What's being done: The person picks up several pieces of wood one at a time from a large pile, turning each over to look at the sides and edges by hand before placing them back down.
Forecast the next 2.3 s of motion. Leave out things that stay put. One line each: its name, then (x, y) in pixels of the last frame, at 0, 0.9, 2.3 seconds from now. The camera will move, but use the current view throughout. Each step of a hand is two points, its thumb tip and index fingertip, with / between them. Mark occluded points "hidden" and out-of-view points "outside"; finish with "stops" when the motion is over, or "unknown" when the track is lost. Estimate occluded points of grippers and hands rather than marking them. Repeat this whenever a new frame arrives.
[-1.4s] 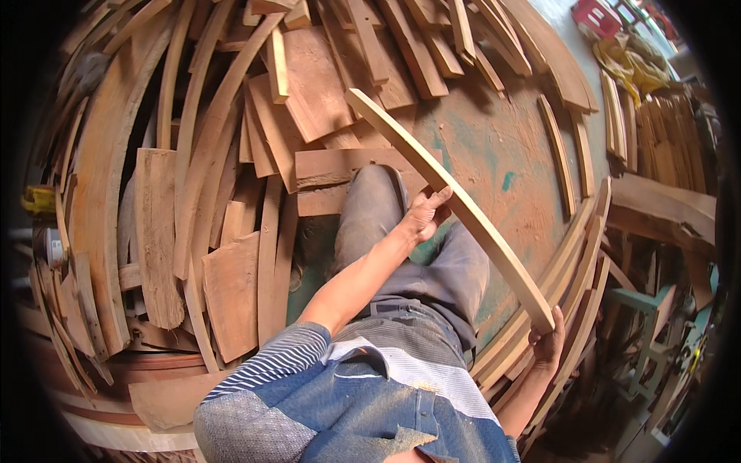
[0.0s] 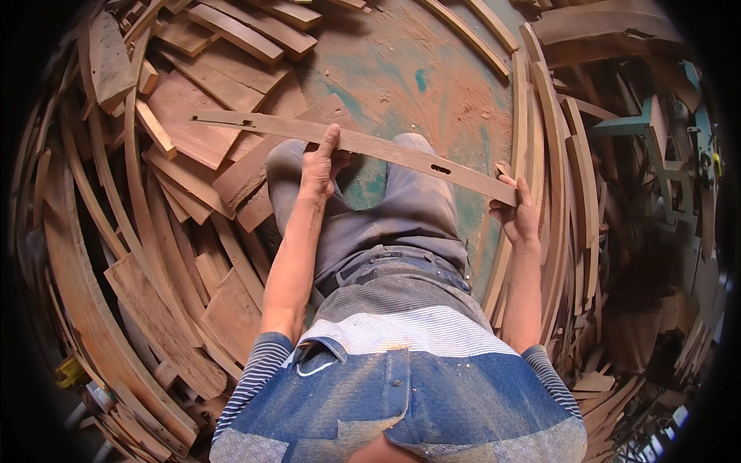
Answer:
curved wooden slat with slots: (361, 144) (344, 150) (324, 151)
left hand: (335, 130)/(340, 139) (325, 143)/(332, 139) (323, 150)/(327, 138)
right hand: (522, 177)/(500, 180) (494, 199)/(500, 174) (485, 186)/(490, 167)

